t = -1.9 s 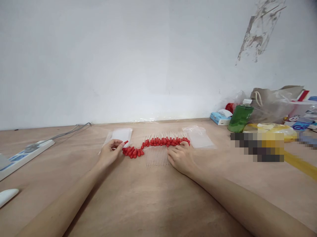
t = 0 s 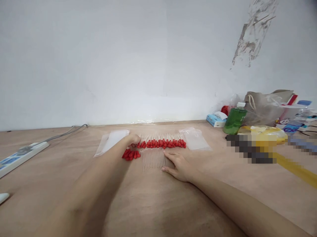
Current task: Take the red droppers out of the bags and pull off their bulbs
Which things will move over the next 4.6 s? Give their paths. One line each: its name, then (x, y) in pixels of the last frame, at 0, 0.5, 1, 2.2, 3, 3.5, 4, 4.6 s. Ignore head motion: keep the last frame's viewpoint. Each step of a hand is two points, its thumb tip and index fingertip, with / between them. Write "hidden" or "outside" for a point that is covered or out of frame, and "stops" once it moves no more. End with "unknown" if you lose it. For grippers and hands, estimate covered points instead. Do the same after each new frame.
red rubber bulb: (140, 150) (140, 152) (149, 170) (119, 141) (123, 147) hidden hidden hidden
clear glass dropper tube: hidden (153, 146) (158, 170) (169, 151) (167, 158) hidden hidden hidden
red rubber bulb: hidden hidden (141, 146) (141, 146) (141, 146) (141, 144) (146, 153) (154, 168)
right hand: (164, 169)/(162, 152) (164, 168)/(164, 150) (161, 172)/(157, 169) (175, 155)/(172, 152) (172, 156)/(169, 156) (163, 171)/(164, 159) (165, 169)/(164, 157) (167, 170)/(165, 157)

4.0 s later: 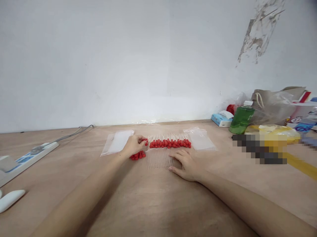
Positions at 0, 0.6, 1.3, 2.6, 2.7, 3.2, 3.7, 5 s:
red rubber bulb: (151, 152) (160, 168) (162, 178) (126, 147) (127, 147) hidden hidden hidden
clear glass dropper tube: hidden (172, 167) (170, 178) (172, 158) hidden hidden hidden hidden
red rubber bulb: hidden (148, 144) (148, 144) (148, 144) (148, 144) (148, 144) (146, 140) (162, 181)
right hand: (171, 168)/(169, 157) (173, 170)/(171, 156) (173, 179)/(172, 179) (174, 160)/(174, 159) (171, 163)/(173, 160) (177, 159)/(173, 151) (179, 155)/(178, 145) (176, 180)/(175, 182)

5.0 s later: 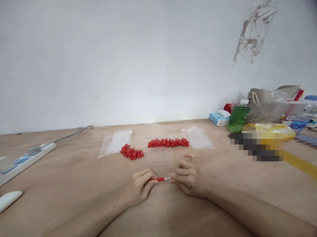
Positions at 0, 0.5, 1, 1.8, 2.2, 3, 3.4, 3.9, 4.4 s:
red rubber bulb: (160, 179) (160, 181) (150, 174) (127, 144) (125, 147) hidden hidden hidden hidden
clear glass dropper tube: (168, 178) (168, 181) (176, 156) (172, 158) hidden hidden hidden hidden hidden
red rubber bulb: hidden hidden hidden (149, 145) (149, 145) (150, 144) (146, 138) (158, 167) (158, 173)
clear glass dropper tube: hidden hidden hidden hidden hidden hidden (152, 130) (166, 167) (166, 172)
left hand: (155, 181)/(158, 183) (157, 180)/(154, 185) (149, 175)/(149, 176) (127, 144)/(125, 145) (123, 142)/(122, 145) (155, 140)/(152, 139) (146, 141)/(146, 138) (154, 170)/(159, 166) (156, 173)/(158, 174)
right hand: (173, 179)/(172, 180) (173, 180)/(169, 179) (184, 158)/(178, 156) (171, 162)/(172, 157) (174, 168)/(171, 152) (172, 167)/(171, 152) (175, 163)/(174, 148) (168, 171)/(165, 165) (170, 173)/(168, 174)

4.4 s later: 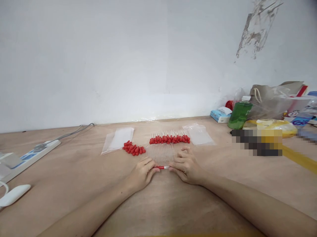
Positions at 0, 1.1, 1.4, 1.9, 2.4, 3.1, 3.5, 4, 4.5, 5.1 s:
red rubber bulb: (160, 168) (124, 137) (129, 138) (128, 143) hidden hidden hidden hidden hidden hidden
clear glass dropper tube: (167, 167) (178, 148) (175, 153) hidden hidden hidden hidden hidden hidden hidden
red rubber bulb: hidden hidden hidden (151, 142) (151, 139) (148, 135) (155, 159) (158, 165) (147, 166) (126, 141)
clear glass dropper tube: hidden hidden hidden hidden hidden (153, 129) (168, 159) (166, 165) (176, 152) (174, 148)
left hand: (158, 168)/(160, 169) (124, 140)/(124, 135) (129, 138)/(127, 138) (129, 137)/(128, 138) (152, 142)/(152, 138) (147, 137)/(147, 134) (151, 163)/(153, 156) (159, 169)/(162, 162) (145, 165)/(149, 164) (127, 139)/(124, 139)
right hand: (171, 168)/(169, 168) (184, 149)/(182, 150) (178, 153)/(176, 152) (175, 158)/(173, 149) (177, 157)/(172, 145) (178, 155)/(174, 143) (177, 158)/(173, 146) (169, 166)/(167, 166) (181, 155)/(179, 157) (178, 148)/(177, 151)

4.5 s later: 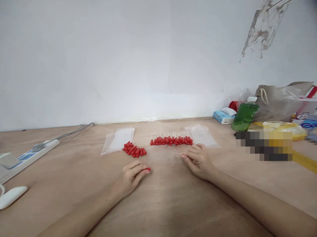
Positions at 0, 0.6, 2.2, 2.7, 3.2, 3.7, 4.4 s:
red rubber bulb: (148, 169) (126, 141) hidden hidden hidden hidden hidden
red rubber bulb: (152, 143) (152, 143) hidden (154, 163) (154, 168) (134, 150) (126, 142)
clear glass dropper tube: hidden hidden hidden (167, 162) (168, 167) (180, 148) (177, 154)
left hand: (146, 168)/(149, 167) (128, 139)/(124, 140) unknown
right hand: (184, 158)/(181, 159) (181, 151)/(179, 153) (181, 153)/(180, 155) (173, 169)/(169, 154) (178, 166)/(175, 167) (188, 151)/(183, 148) (180, 158)/(178, 152)

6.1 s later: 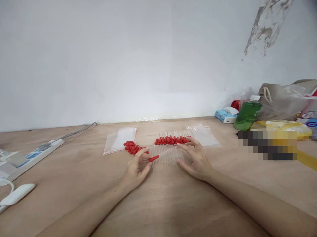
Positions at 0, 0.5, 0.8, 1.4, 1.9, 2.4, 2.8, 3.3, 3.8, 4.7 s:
red rubber bulb: (154, 158) (161, 166) (162, 172) (144, 152) (126, 132) (125, 143) (126, 142) hidden hidden hidden
clear glass dropper tube: (167, 151) (169, 165) (170, 171) (185, 147) (182, 153) hidden hidden hidden hidden hidden
red rubber bulb: hidden hidden hidden hidden hidden hidden (157, 142) (154, 141) (156, 149) (162, 172)
left hand: (150, 164)/(148, 150) (160, 173)/(165, 163) (161, 173)/(164, 173) (142, 157)/(146, 150) (126, 133)/(123, 131) (127, 139)/(124, 141) (126, 134)/(124, 139) (157, 138)/(153, 141) unknown
right hand: (180, 159)/(179, 144) (174, 167)/(168, 164) (175, 171)/(172, 172) (191, 149)/(188, 149) (183, 154)/(182, 153) (182, 156)/(181, 149) (184, 152)/(181, 145) (190, 149)/(185, 143) (188, 150)/(182, 143) (174, 171)/(170, 171)

